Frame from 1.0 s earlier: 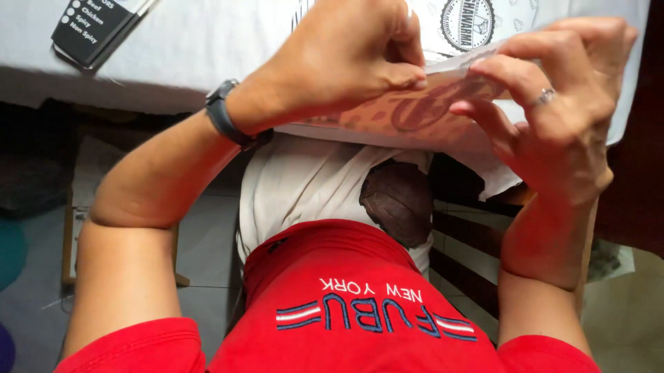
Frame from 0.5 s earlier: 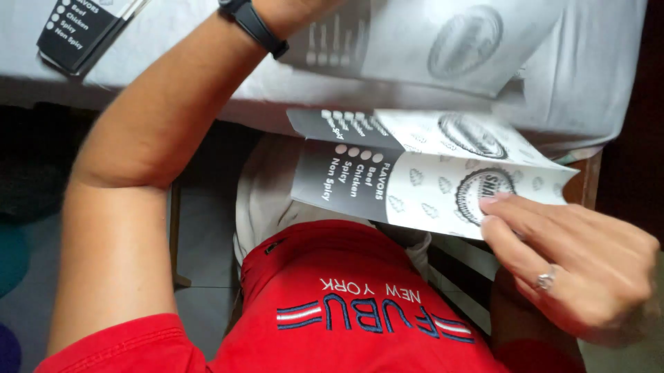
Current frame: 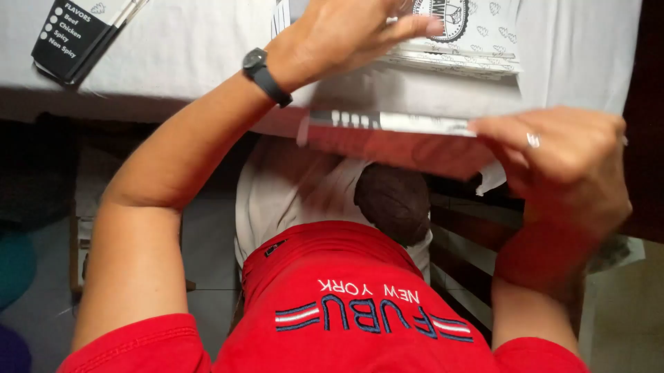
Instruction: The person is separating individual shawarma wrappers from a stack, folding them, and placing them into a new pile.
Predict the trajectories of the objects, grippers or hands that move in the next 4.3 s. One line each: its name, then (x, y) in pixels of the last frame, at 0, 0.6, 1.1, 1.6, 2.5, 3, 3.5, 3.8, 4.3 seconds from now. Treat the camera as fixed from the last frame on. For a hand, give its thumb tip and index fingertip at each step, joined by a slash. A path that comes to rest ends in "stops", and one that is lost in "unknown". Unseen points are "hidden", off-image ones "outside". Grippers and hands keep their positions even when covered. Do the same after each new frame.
bunch of printed shawarma wrappers: (415, 141) (413, 110) (430, 152) (416, 168) (421, 116) (402, 126) (427, 200) (416, 125) (405, 112)
white and black shawarma wrapper: hidden hidden hidden (421, 13) (406, 20) (406, 20) hidden hidden hidden
left hand: (433, 28)/(383, 24) (418, 93)/(405, 77) unknown
right hand: (490, 129)/(477, 126) (442, 100)/(465, 77) (500, 170)/(496, 194) (480, 145)/(481, 150) (445, 112)/(474, 76) (452, 101)/(476, 103) (523, 194)/(498, 190) (479, 119)/(487, 120) (443, 111)/(465, 79)

